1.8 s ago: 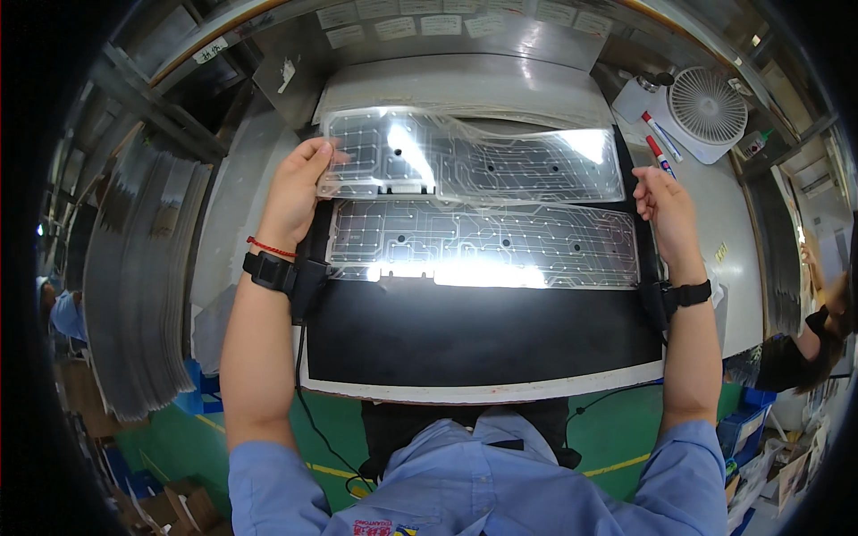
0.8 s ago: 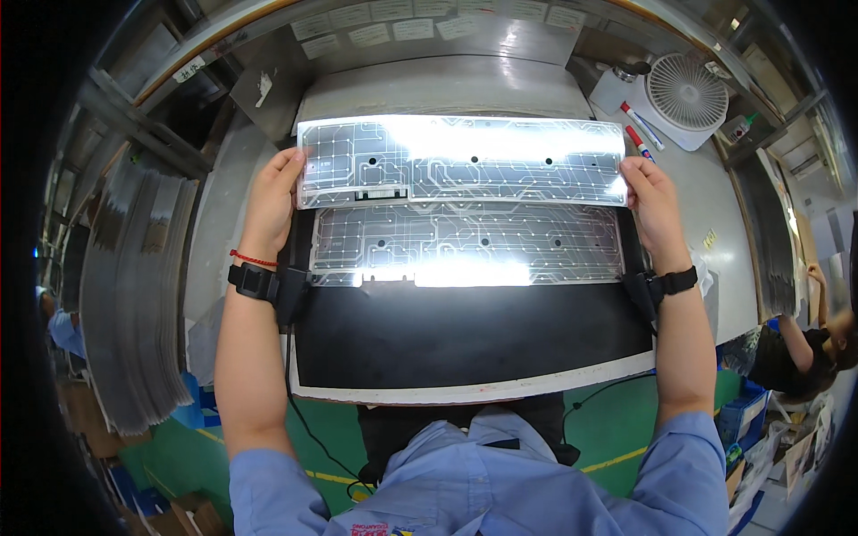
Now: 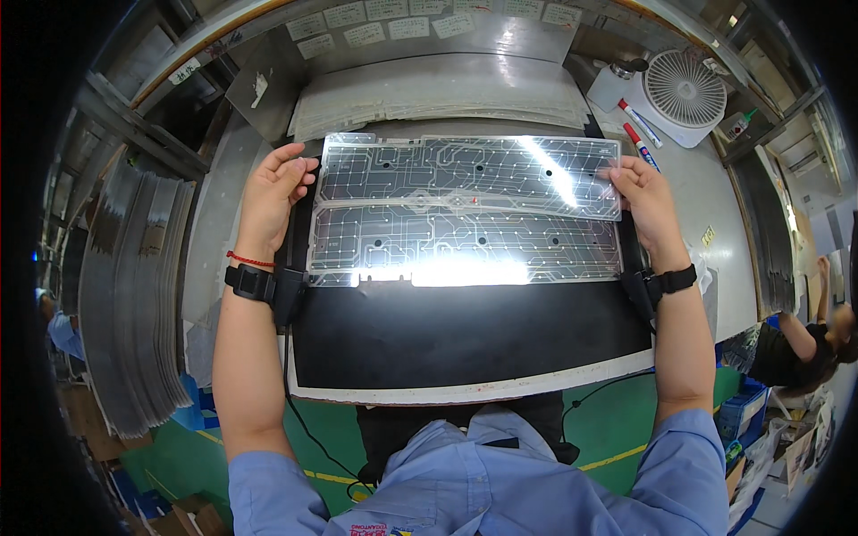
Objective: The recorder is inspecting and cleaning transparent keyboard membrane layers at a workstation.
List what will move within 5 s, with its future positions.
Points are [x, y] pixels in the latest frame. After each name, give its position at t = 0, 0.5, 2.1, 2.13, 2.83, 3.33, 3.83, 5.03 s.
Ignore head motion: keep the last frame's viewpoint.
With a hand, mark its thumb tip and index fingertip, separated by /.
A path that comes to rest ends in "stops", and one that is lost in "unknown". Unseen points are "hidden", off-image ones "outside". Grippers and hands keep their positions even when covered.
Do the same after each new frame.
transparent keyboard membrane sheet: [469, 172] [472, 166] [464, 167] [464, 166] [469, 158] [473, 147] [473, 138] [429, 167]
left hand: [300, 161]/[304, 148] [311, 160]/[326, 165] [314, 165]/[319, 160] [312, 164]/[318, 159] [300, 156]/[316, 153] [320, 172]/[324, 156] [283, 152]/[291, 143] [401, 218]/[407, 213]
right hand: [613, 170]/[609, 163] [624, 168]/[619, 165] [633, 158]/[622, 167] [633, 158]/[622, 167] [634, 158]/[622, 165] [638, 156]/[626, 165] [642, 154]/[630, 163] [612, 169]/[597, 175]

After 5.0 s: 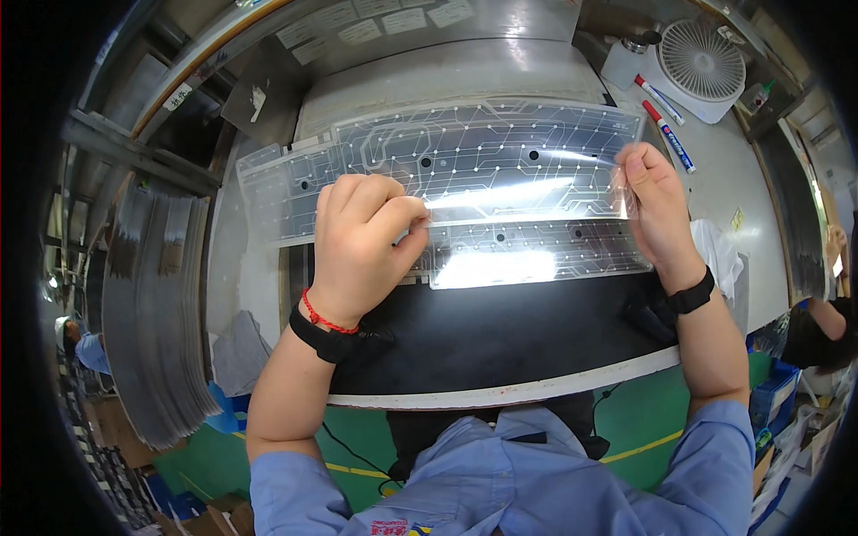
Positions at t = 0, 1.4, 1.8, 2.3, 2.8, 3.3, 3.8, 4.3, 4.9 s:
transparent keyboard membrane sheet: [436, 165] [446, 156] [440, 151] [477, 173] [483, 162] [483, 153] [486, 139] hidden hidden
transparent keyboard membrane sheet: [485, 251] [485, 251] [485, 251] [485, 251] [485, 251] [485, 251] [485, 251] [485, 251] [506, 231]
left hand: [411, 221]/[416, 216] [403, 213]/[413, 201] [406, 236]/[412, 235] [301, 161]/[309, 159] [316, 169]/[331, 184] [306, 160]/[317, 168] [312, 164]/[317, 158] [277, 155]/[288, 147] [568, 514]/[586, 493]
right hand: [633, 152]/[618, 160] [653, 163]/[633, 161] [645, 154]/[628, 159] [629, 150]/[621, 157] [652, 139]/[639, 140] [660, 136]/[646, 141] [665, 139]/[662, 120] [623, 202]/[628, 160] [615, 216]/[623, 177]

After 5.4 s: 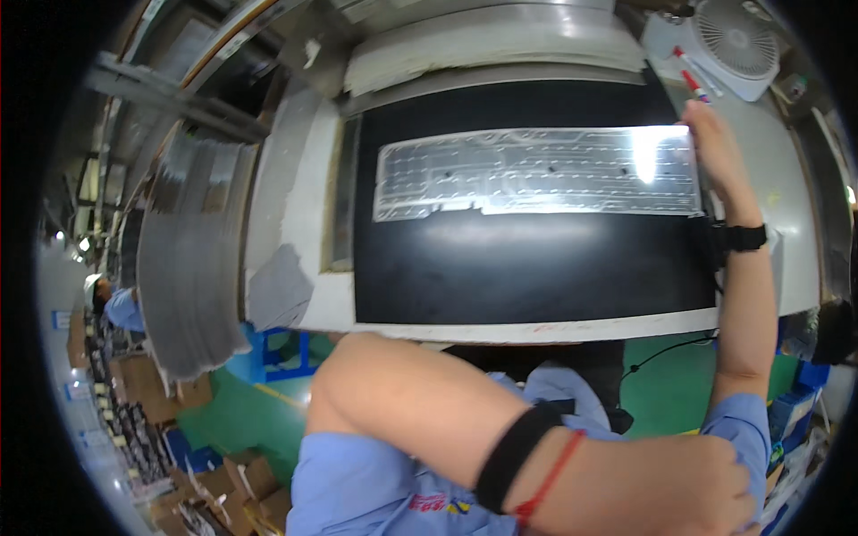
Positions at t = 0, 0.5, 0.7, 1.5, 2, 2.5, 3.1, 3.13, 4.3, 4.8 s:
transparent keyboard membrane sheet: [534, 172] [539, 173] [542, 169] [547, 165] [529, 138] [526, 136] [528, 135] [526, 134] [522, 142] [525, 143]
left hand: [682, 515]/[695, 482] outside/[689, 503] outside/[711, 524] [547, 378]/[560, 357] [358, 127]/[380, 125] [381, 144]/[376, 121] [389, 127]/[402, 131] [391, 128]/[403, 131] [393, 130]/[402, 130] [382, 139]/[389, 131]
right hand: [689, 104]/[681, 124] [670, 107]/[663, 111] [689, 102]/[674, 108] [664, 125]/[659, 128] [675, 116]/[668, 117] [760, 85]/[759, 67] [546, 530]/[529, 532] [548, 531]/[533, 534] [645, 472]/[656, 485] [593, 360]/[624, 330]

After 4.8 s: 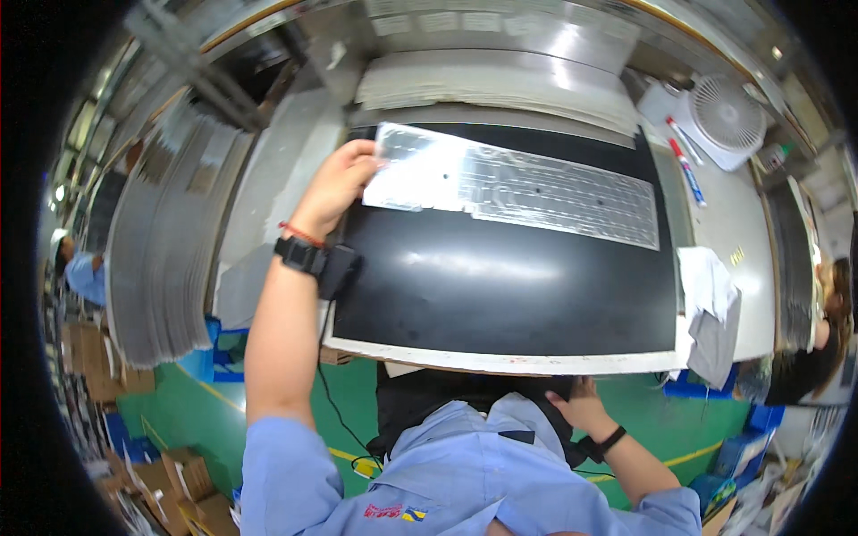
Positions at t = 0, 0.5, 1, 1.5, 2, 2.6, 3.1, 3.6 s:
transparent keyboard membrane sheet: [512, 188] [513, 189] [494, 160] [512, 147] [523, 142] [520, 149] [511, 123] hidden
left hand: [381, 160]/[388, 154] [370, 158]/[377, 156] [352, 114]/[359, 112] [356, 123]/[362, 120] [363, 139]/[371, 131] [364, 131]/[371, 124] [359, 115]/[368, 114] [320, 80]/[338, 83]
right hand: [548, 396]/[578, 370] [549, 413]/[553, 405] [701, 136]/[681, 130] [649, 172]/[641, 173] [673, 167]/[664, 160] [666, 170]/[659, 156] [666, 163]/[654, 158] [661, 163]/[648, 160]

